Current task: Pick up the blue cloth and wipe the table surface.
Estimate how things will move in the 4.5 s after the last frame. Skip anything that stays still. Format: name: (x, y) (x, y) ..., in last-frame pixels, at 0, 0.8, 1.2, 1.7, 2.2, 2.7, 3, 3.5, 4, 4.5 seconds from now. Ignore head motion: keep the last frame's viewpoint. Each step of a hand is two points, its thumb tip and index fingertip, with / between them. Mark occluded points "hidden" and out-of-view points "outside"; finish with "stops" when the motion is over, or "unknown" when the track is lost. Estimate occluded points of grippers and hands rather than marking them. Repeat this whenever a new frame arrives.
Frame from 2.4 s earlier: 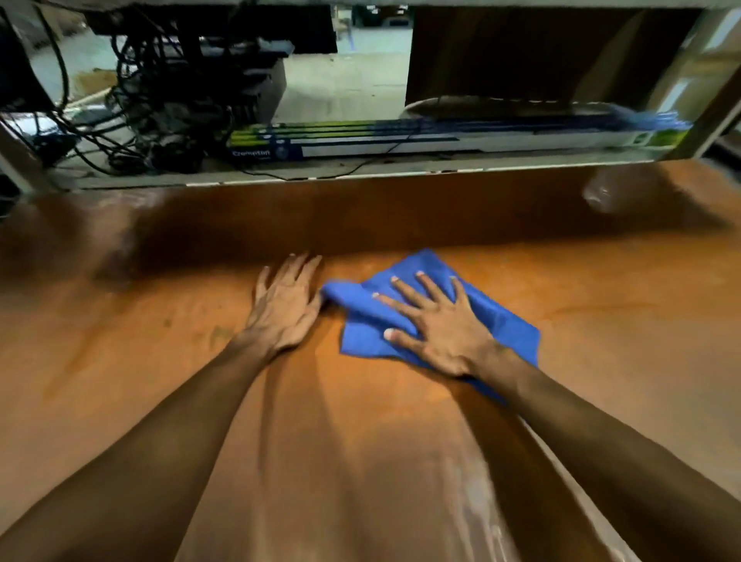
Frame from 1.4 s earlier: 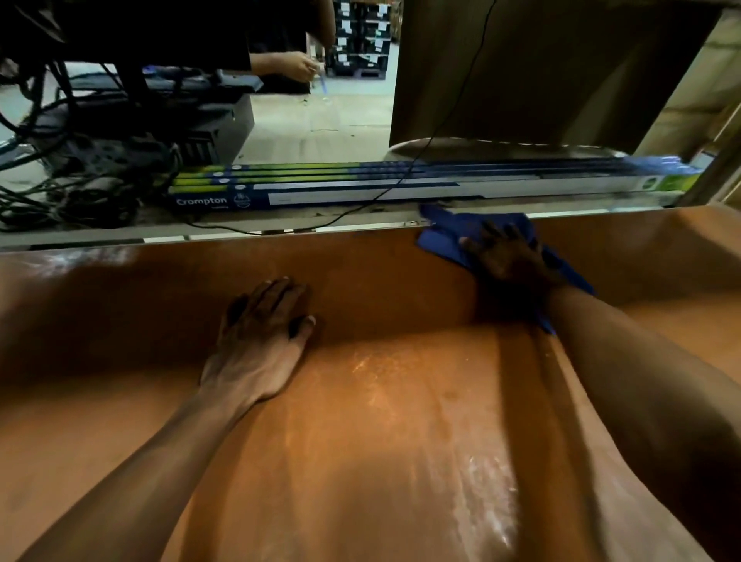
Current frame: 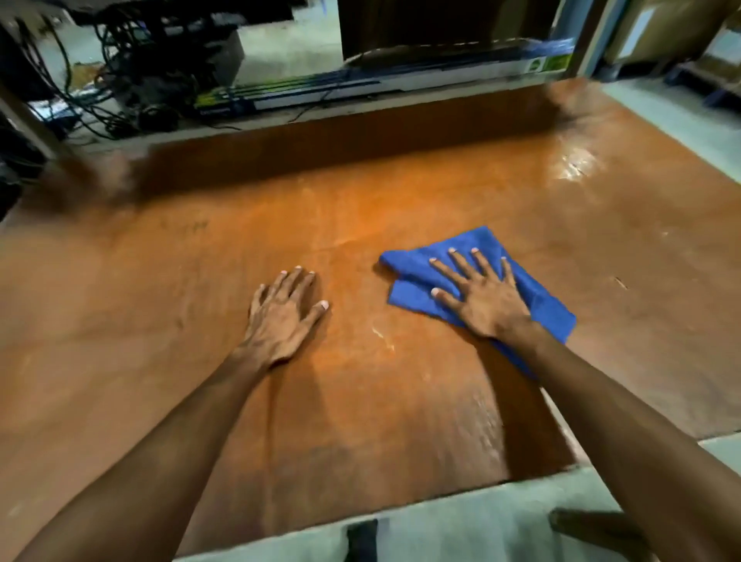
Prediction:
blue cloth: (477, 290) (571, 442) (535, 405) (516, 250) (526, 178) (461, 134) (503, 112) (505, 140) (554, 202) (642, 313)
left hand: (324, 303)/(311, 275) (324, 350)/(309, 320) (382, 304)/(367, 278) (417, 211)/(403, 190) (412, 157)/(401, 142) (410, 144)/(401, 129) (411, 142)/(402, 127) (411, 143)/(401, 130) (453, 189)/(440, 172) (497, 273)/(479, 249)
right hand: (436, 293)/(435, 260) (543, 464)/(527, 402) (497, 429)/(480, 373) (483, 258)/(474, 227) (492, 168)/(499, 149) (438, 137)/(436, 121) (474, 105)/(488, 94) (477, 133)/(481, 119) (522, 204)/(518, 179) (599, 323)/(583, 284)

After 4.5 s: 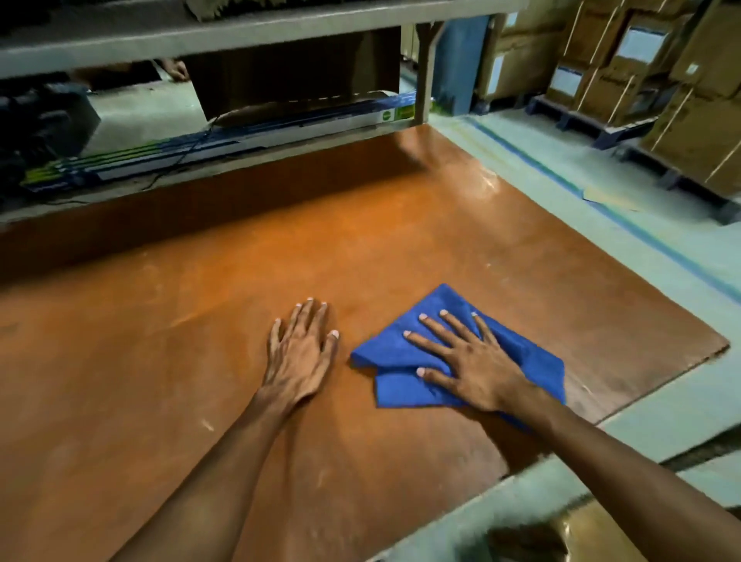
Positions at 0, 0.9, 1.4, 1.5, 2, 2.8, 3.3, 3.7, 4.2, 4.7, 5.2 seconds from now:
blue cloth: (459, 353) (550, 393) (529, 279) (497, 275) (475, 217) (427, 149) (432, 153) (462, 205) (543, 246) (656, 339) (707, 455)
left hand: (333, 334)/(324, 307) (396, 376)/(373, 340) (403, 266)/(383, 246) (399, 248)/(382, 231) (385, 200)/(373, 185) (384, 177)/(371, 162) (384, 177)/(371, 164) (381, 182)/(369, 173) (431, 252)/(415, 233) (507, 333)/(488, 301) (718, 424)/(680, 429)
right hand: (423, 371)/(410, 331) (538, 411)/(518, 367) (494, 267)/(490, 242) (467, 277)/(456, 251) (450, 212)/(440, 195) (404, 142)/(408, 131) (405, 149)/(407, 137) (436, 199)/(431, 181) (512, 237)/(511, 217) (637, 333)/(641, 303) (716, 488)/(727, 436)

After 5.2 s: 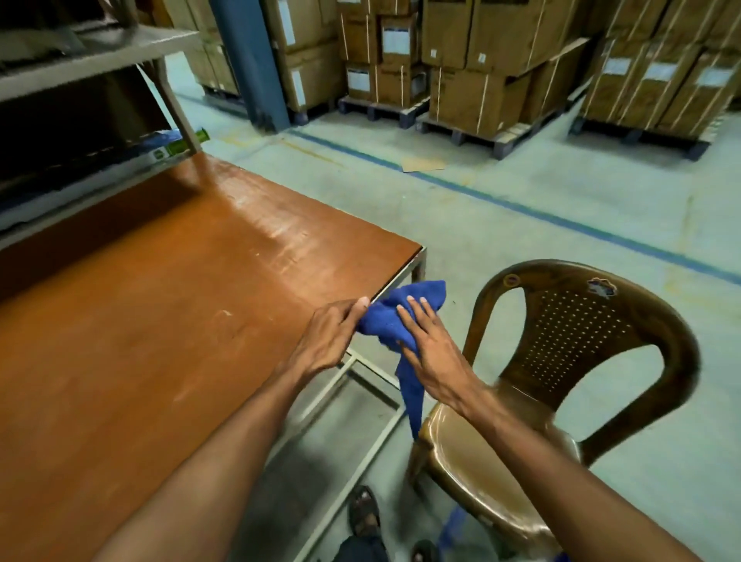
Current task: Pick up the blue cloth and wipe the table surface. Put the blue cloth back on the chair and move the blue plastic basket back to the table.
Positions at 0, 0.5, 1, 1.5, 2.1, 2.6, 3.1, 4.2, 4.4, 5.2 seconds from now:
blue cloth: (403, 324) (492, 331) (513, 382) (493, 459) (491, 445) stops
left hand: (367, 301)/(369, 315) (500, 310)/(515, 284) (498, 339)/(517, 341) (482, 439)/(498, 431) (479, 450)/(486, 430) (581, 516)/(582, 497) outside outside/(607, 527) (652, 549)/(660, 512) outside
right hand: (399, 342)/(402, 306) (521, 338)/(558, 275) (560, 397)/(551, 367) (513, 450)/(514, 433) (508, 461)/(517, 446) outside outside outside outside outside

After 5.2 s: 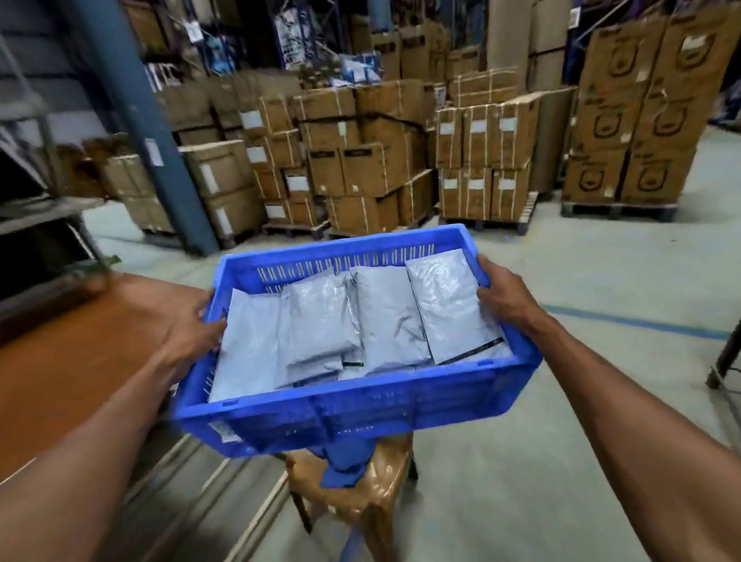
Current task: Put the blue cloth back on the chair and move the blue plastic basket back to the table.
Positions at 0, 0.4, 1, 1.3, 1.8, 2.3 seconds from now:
blue plastic basket of packets: (357, 342) outside hidden outside outside outside
left hand: (221, 325)/(233, 300) outside unknown
right hand: (483, 291)/(482, 255) (162, 379)/(149, 333) outside outside outside outside

